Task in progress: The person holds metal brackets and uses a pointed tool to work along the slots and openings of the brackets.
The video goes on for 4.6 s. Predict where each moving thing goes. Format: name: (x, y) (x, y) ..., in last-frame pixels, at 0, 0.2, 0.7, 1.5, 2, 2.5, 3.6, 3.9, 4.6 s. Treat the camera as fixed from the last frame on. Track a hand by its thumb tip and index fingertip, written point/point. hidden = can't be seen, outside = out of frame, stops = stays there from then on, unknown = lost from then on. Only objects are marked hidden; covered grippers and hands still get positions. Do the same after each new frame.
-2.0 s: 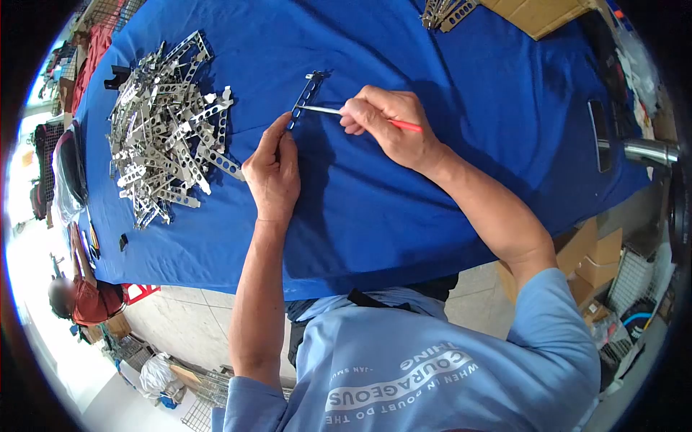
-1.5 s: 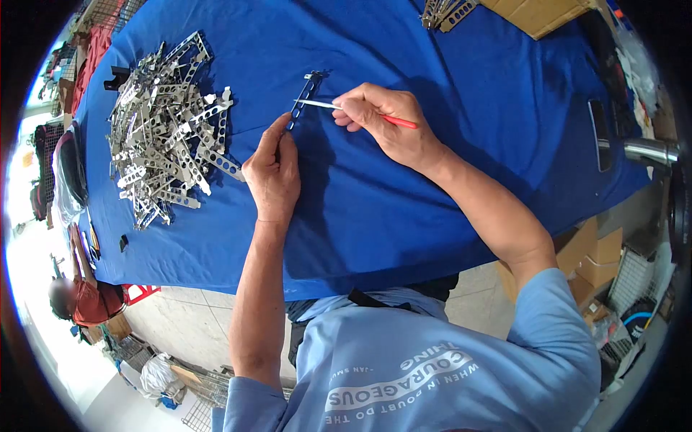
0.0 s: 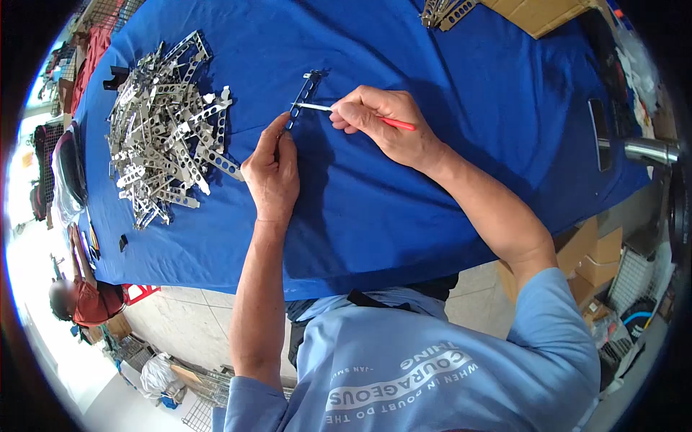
right hand: (342, 106)/(342, 121) (345, 102)/(343, 117) (344, 103)/(342, 116) (345, 105)/(340, 116) (347, 105)/(347, 122) (338, 116)/(343, 126) (338, 115)/(348, 129) (332, 126)/(344, 132) (337, 120)/(345, 126)

